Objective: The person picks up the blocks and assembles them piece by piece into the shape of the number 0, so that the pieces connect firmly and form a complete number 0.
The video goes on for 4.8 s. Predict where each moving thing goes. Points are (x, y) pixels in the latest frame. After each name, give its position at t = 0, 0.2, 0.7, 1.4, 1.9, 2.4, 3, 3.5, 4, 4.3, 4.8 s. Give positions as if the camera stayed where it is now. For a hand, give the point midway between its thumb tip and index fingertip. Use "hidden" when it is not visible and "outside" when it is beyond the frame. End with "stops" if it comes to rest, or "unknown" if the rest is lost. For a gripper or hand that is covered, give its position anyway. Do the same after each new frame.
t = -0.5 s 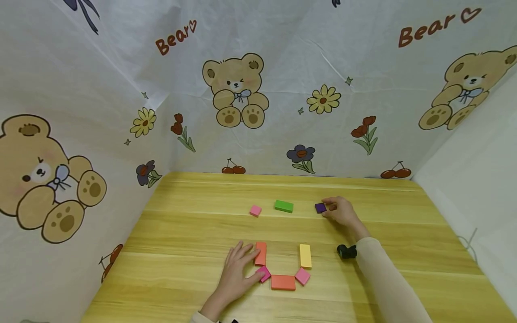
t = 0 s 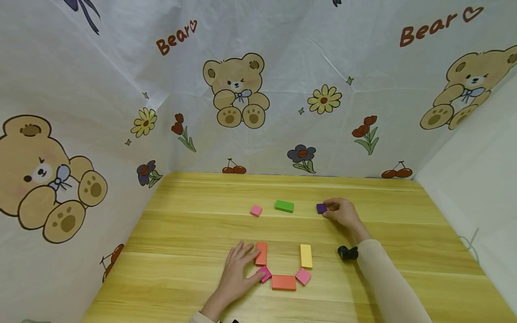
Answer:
purple square block: (322, 208) (323, 208) (318, 213) (304, 229) (302, 234) stops
right hand: (328, 209) (329, 209) (325, 214) (311, 229) (308, 234) (307, 236) (307, 237) (310, 233) (309, 241) (308, 249) (305, 254)

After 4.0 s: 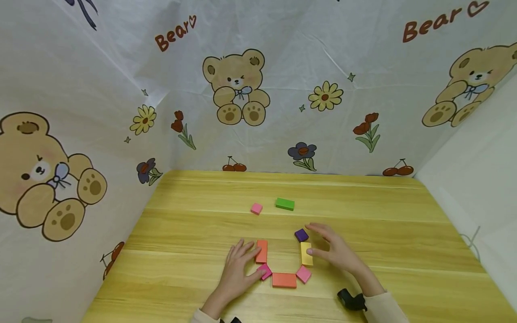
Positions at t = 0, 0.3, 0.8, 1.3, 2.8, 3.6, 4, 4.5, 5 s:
light pink square block: (256, 208) (256, 208) (256, 208) (256, 208) (256, 208) (257, 209) (257, 209) (258, 211) (261, 219)
right hand: (310, 239) (308, 247) (305, 252) stops

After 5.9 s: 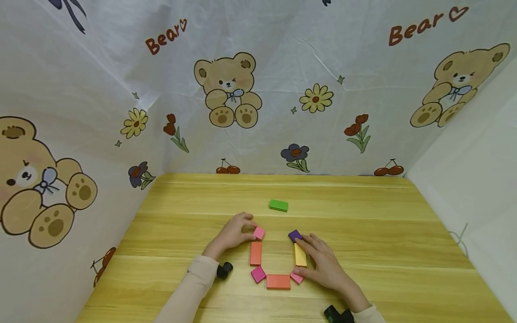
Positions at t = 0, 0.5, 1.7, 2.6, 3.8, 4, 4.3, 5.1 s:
left hand: (260, 233) (260, 235) (258, 231) (265, 252) (264, 255) unknown

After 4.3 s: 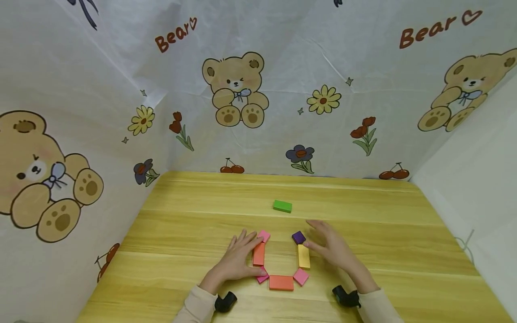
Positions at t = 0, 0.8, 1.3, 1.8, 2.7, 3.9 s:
green rectangular block: (283, 206) (283, 206) (282, 206) (282, 206) (285, 216) (281, 229)
right hand: (309, 232) (295, 205) (293, 207) (292, 209) (296, 217) (291, 230)

